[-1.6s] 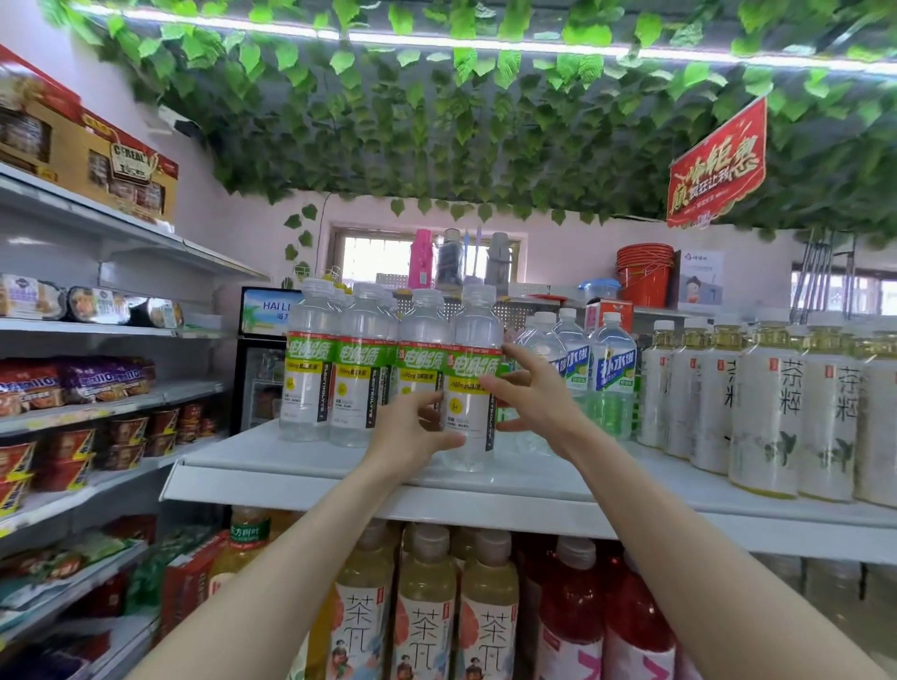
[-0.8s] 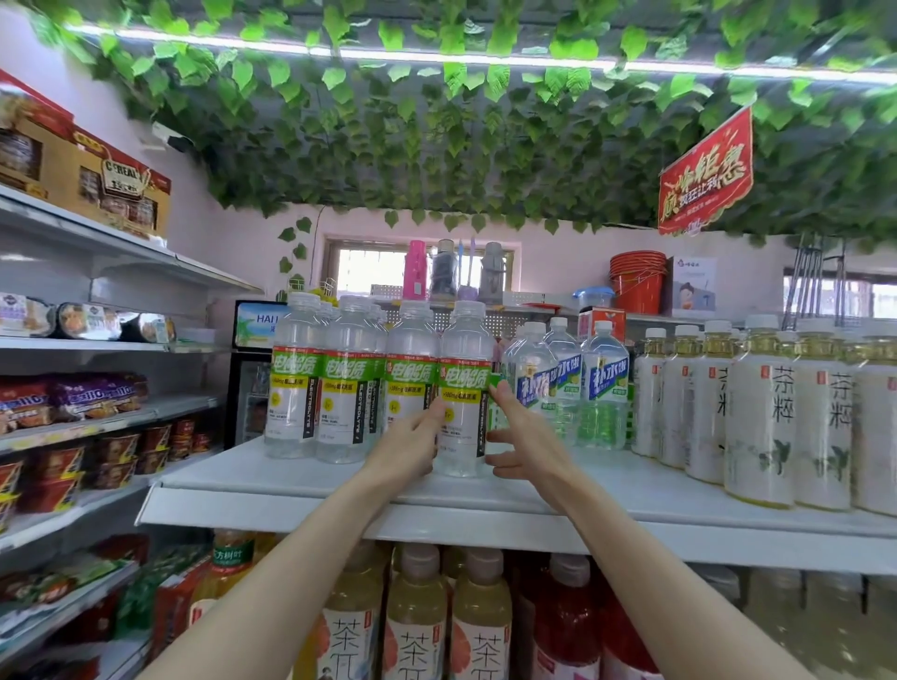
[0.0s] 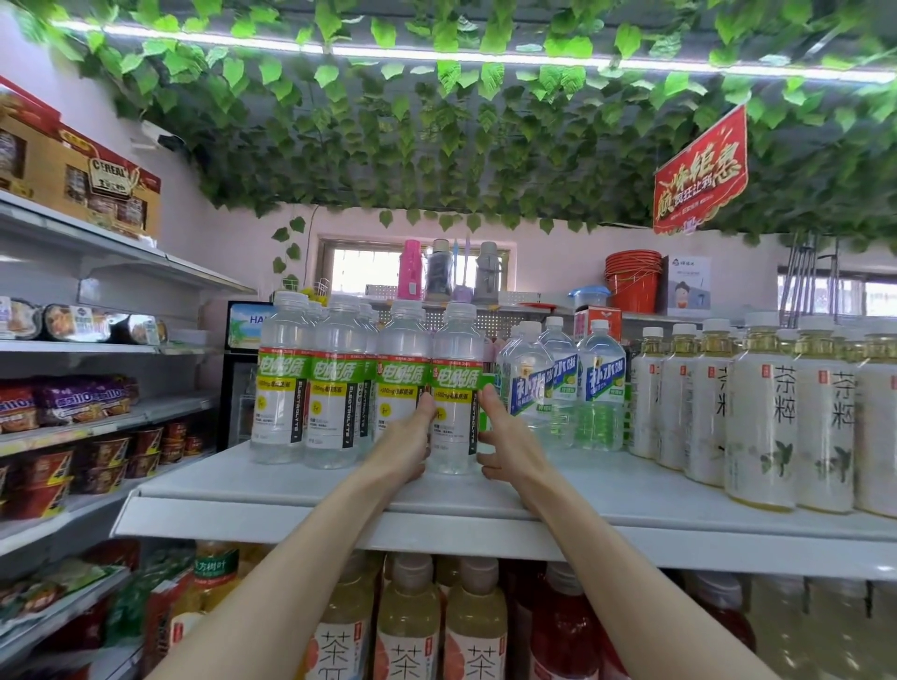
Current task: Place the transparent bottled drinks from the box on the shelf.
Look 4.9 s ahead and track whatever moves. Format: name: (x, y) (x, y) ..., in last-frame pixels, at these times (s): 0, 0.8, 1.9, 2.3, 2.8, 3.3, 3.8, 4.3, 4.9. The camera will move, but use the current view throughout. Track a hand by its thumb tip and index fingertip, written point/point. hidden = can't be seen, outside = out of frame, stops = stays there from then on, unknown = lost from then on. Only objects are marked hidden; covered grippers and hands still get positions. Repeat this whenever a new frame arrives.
left hand: (425, 387)/(444, 403) (484, 420)/(484, 414) outside outside outside unknown
right hand: (484, 382)/(466, 406) (539, 411)/(534, 399) outside outside outside outside outside outside outside

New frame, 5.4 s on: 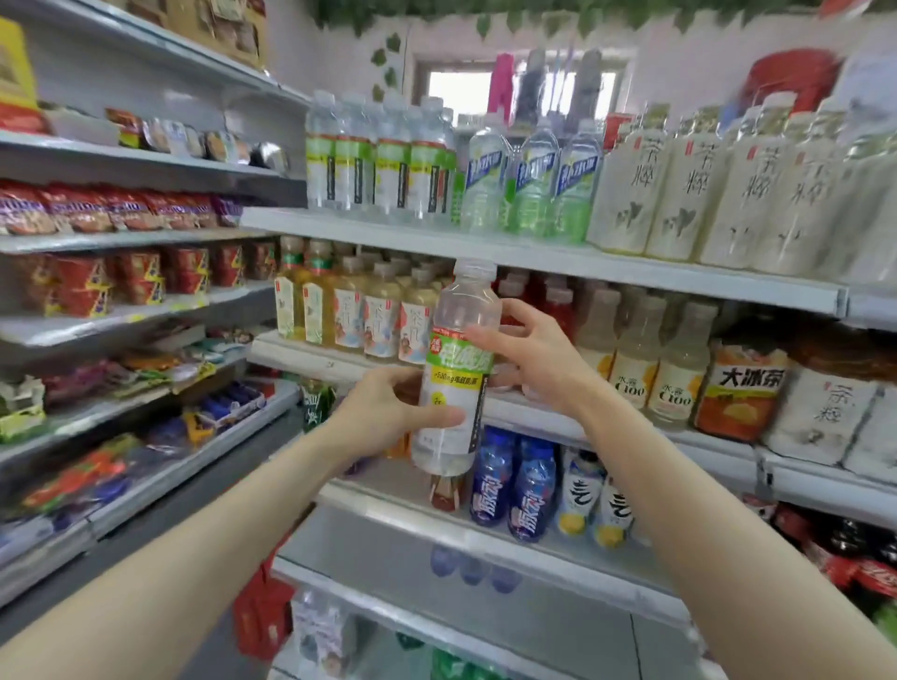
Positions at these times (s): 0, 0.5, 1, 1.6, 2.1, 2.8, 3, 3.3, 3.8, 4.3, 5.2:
clear drink bottle with green and yellow label: (457, 369) (280, 206) (249, 151) (269, 138) (294, 150) (307, 156) stops
left hand: (465, 416)/(461, 391) (273, 244)/(282, 227) (241, 187)/(247, 167) (266, 163)/(270, 149) (289, 170)/(295, 164) (288, 196)/(294, 172) (288, 197)/(295, 171) (287, 195)/(293, 169) (275, 145)/(282, 128) (456, 214)/(449, 177) (606, 431)/(591, 398)
right hand: (464, 333)/(470, 313) (266, 158)/(296, 142) (229, 109)/(262, 99) (250, 113)/(269, 92) (259, 119)/(305, 116) (303, 174)/(323, 159) (301, 172)/(323, 156) (297, 168)/(321, 154) (318, 136)/(338, 126) (547, 184)/(562, 168) (646, 415)/(646, 401)

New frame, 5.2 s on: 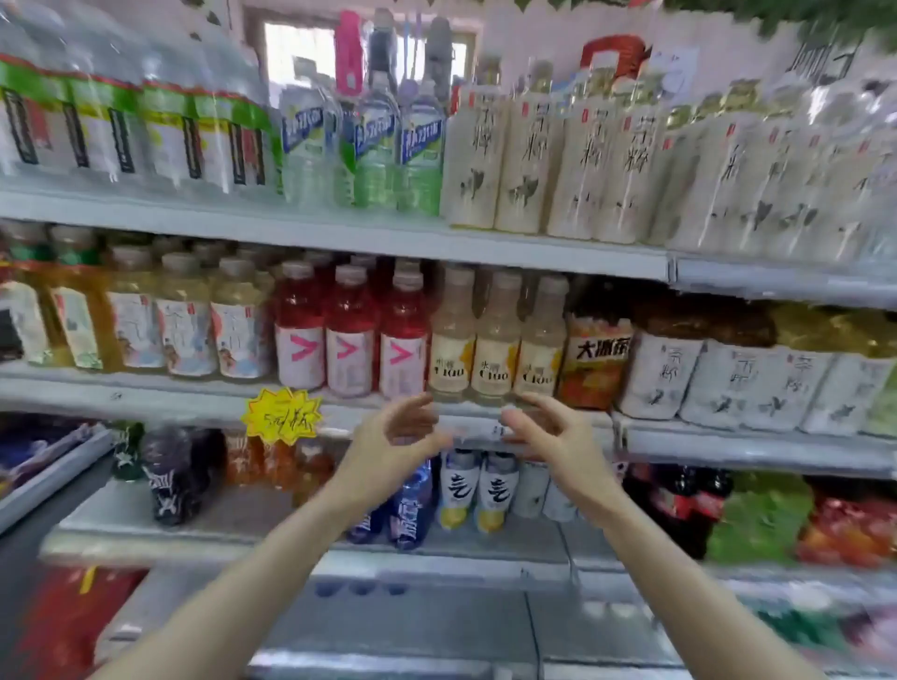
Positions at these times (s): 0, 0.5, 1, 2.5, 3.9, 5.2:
left hand: (459, 437)/(442, 398) outside/(448, 661) outside outside (53, 248)/(69, 211) (22, 125)/(23, 114)
right hand: (502, 409)/(502, 391) (500, 665)/(499, 651) outside outside (21, 132)/(51, 102) outside/(42, 18)

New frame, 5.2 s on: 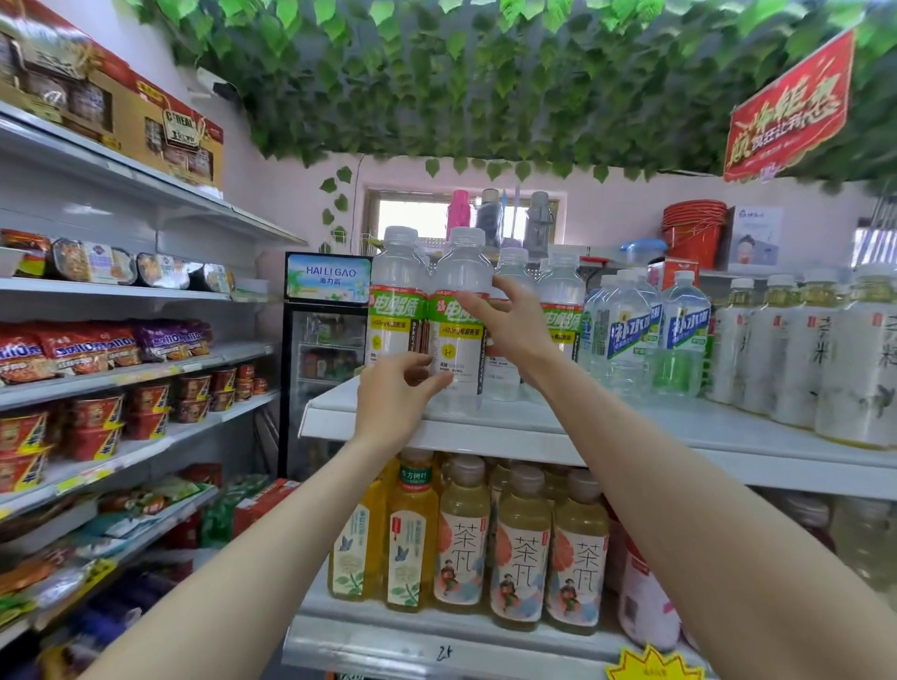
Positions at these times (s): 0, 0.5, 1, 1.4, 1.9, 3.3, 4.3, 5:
left hand: (453, 368)/(434, 352) (448, 383)/(425, 362) (439, 380)/(420, 363) (445, 379)/(426, 362) (630, 428)/(585, 393) outside outside outside
right hand: (448, 285)/(471, 274) (463, 348)/(482, 319) (459, 358)/(477, 332) (470, 352)/(487, 325) (649, 406)/(646, 385) outside outside outside

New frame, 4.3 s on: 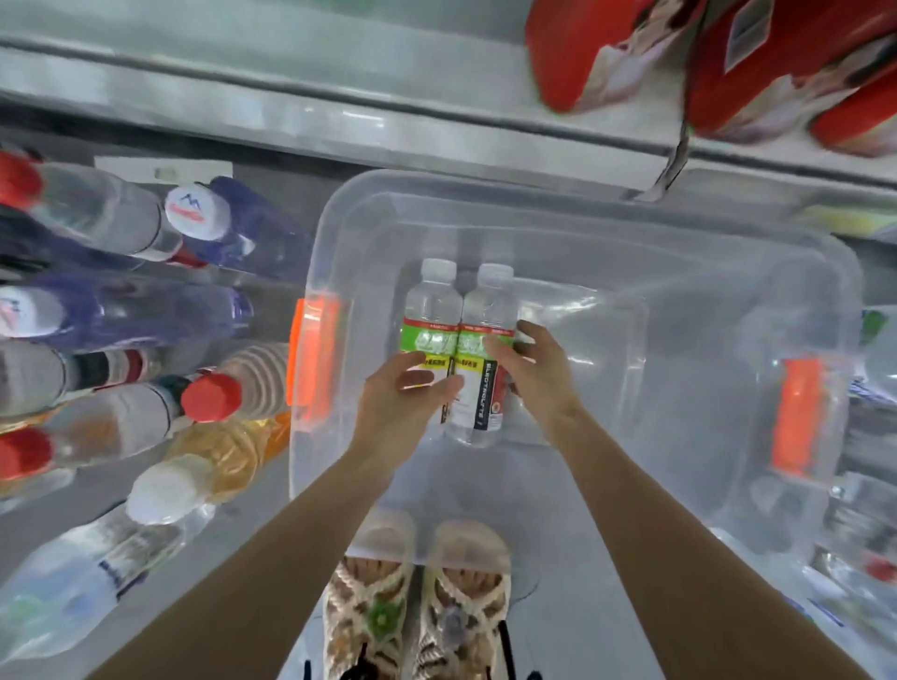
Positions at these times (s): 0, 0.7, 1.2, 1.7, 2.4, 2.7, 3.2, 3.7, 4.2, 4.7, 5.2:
clear drink bottle with green and yellow label: (481, 356) (564, 409) hidden hidden hidden hidden hidden hidden hidden hidden hidden
left hand: (459, 377)/(433, 353) (496, 466)/(444, 390) unknown
right hand: (481, 339)/(500, 322) (541, 371)/(555, 339) unknown

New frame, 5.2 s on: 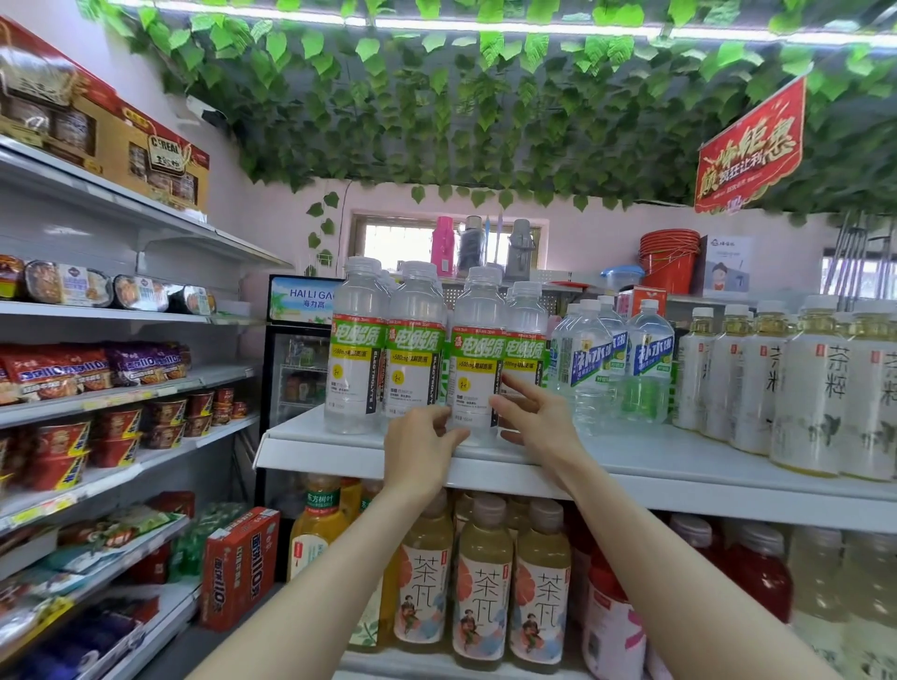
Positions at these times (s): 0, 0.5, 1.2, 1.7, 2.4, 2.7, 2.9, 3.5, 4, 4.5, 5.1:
left hand: (467, 419)/(448, 396) (535, 410)/(499, 375) outside outside outside outside outside outside outside outside outside
right hand: (490, 395)/(498, 367) (552, 375)/(559, 355) outside outside outside outside outside outside outside outside outside

